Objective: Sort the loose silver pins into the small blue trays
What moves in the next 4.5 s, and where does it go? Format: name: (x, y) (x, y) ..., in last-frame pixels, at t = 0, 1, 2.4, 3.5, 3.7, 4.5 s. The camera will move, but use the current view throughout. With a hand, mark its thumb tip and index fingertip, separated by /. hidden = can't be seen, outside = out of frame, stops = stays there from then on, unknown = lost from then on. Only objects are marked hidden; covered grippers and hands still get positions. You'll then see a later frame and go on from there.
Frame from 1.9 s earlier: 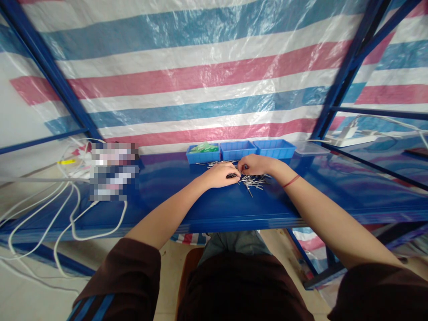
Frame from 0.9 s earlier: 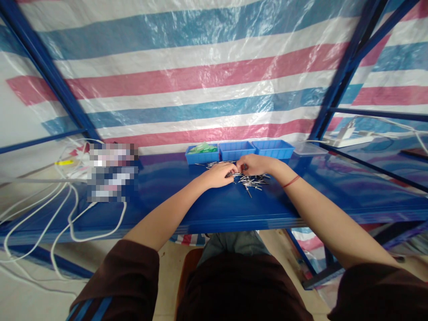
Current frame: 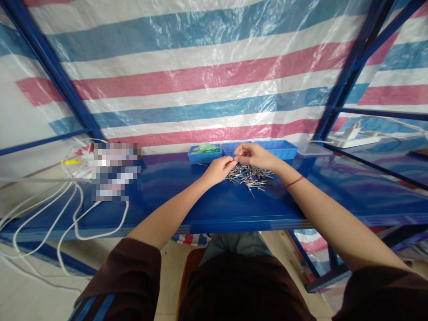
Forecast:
left hand: (236, 163)/(235, 167) (231, 157)/(230, 157) (233, 166)/(234, 167) (231, 170)/(236, 171) (232, 171)/(235, 172) (236, 160)/(238, 161)
right hand: (235, 160)/(234, 159) (237, 154)/(233, 156) (240, 163)/(240, 167) (247, 182)/(244, 183) (244, 182)/(241, 184) (231, 156)/(232, 158)

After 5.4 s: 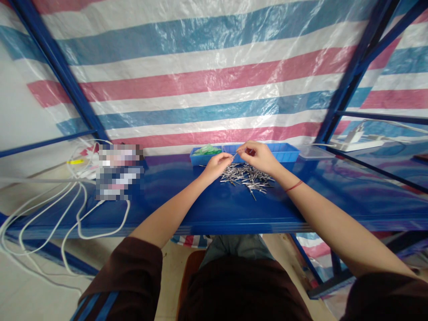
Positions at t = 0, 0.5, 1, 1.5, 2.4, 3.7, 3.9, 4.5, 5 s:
silver pin: (235, 155) (231, 157) (233, 156) (246, 144) hidden hidden hidden hidden hidden
silver pin: hidden hidden hidden hidden hidden (234, 158) (233, 158) (231, 157) (237, 148)
right hand: (241, 154)/(237, 155) (234, 157)/(234, 158) (237, 157)/(234, 158) (245, 143)/(245, 146) (253, 178)/(248, 180) (237, 159)/(235, 160) (233, 158)/(234, 160) (235, 158)/(231, 160) (242, 149)/(240, 152)

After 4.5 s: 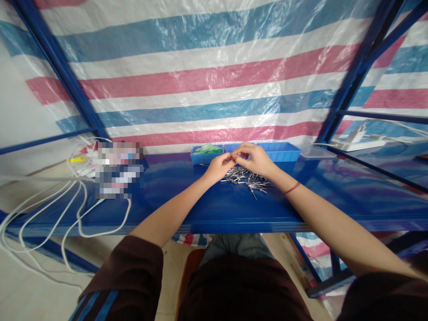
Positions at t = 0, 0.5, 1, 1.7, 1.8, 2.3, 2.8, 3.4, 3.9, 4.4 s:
silver pin: (232, 156) (239, 147) (250, 147) hidden hidden hidden hidden hidden hidden hidden
left hand: (237, 159)/(236, 161) (233, 157)/(233, 156) (233, 160)/(234, 158) (234, 163)/(236, 161) (234, 163)/(236, 161) (235, 165)/(237, 163) (236, 166)/(239, 165) stops
right hand: (236, 157)/(232, 158) (243, 148)/(241, 151) (251, 148)/(250, 149) (257, 176)/(254, 177) (256, 175)/(254, 176) (258, 176)/(256, 177) (254, 176)/(253, 176) (256, 176)/(253, 177) (260, 171)/(257, 172) (257, 172)/(254, 174)

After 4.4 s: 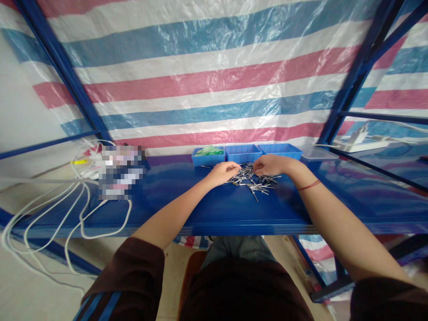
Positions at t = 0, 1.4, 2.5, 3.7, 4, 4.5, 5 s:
silver pin: hidden hidden hidden (234, 162) (234, 162) (234, 160) (243, 150)
left hand: (239, 170)/(242, 170) (239, 170)/(241, 170) (239, 170)/(241, 170) (239, 167)/(237, 169) (239, 168)/(238, 168) (238, 165)/(236, 165) (228, 161)/(229, 157)
right hand: (258, 174)/(256, 175) (266, 175)/(262, 177) (252, 172)/(253, 173) (235, 163)/(238, 165) (238, 164)/(237, 165) (239, 163)/(237, 164) (245, 149)/(247, 150)

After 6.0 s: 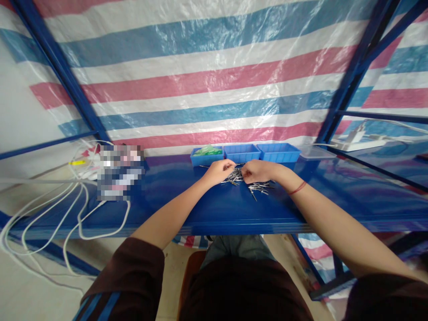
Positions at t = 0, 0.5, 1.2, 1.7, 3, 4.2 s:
silver pin: hidden (237, 160) (231, 158) (243, 143) hidden hidden
left hand: (234, 167)/(236, 167) (237, 162)/(237, 165) (236, 163)/(234, 161) (233, 160)/(233, 156) (236, 173)/(239, 172) (238, 166)/(234, 169)
right hand: (249, 180)/(249, 182) (238, 162)/(238, 162) (237, 160)/(234, 162) (245, 145)/(243, 146) (245, 171)/(241, 173) (233, 161)/(234, 164)

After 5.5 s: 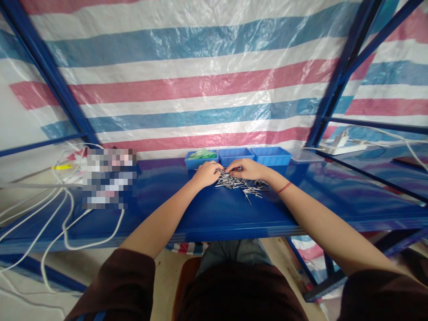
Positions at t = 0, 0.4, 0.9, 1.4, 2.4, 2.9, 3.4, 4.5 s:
silver pin: hidden hidden hidden hidden hidden hidden (241, 164) (230, 161)
left hand: (218, 172)/(224, 172) (227, 180)/(227, 176) (222, 177)/(229, 175) (225, 179)/(229, 179) (214, 169)/(222, 169) (219, 171)/(223, 172) (222, 171)/(227, 171) (227, 161)/(228, 160)
right hand: (234, 174)/(227, 175) (238, 176)/(230, 180) (242, 176)/(235, 180) (247, 174)/(236, 177) (262, 170)/(255, 173) (259, 182)/(253, 184) (246, 174)/(241, 172) (229, 161)/(229, 164)

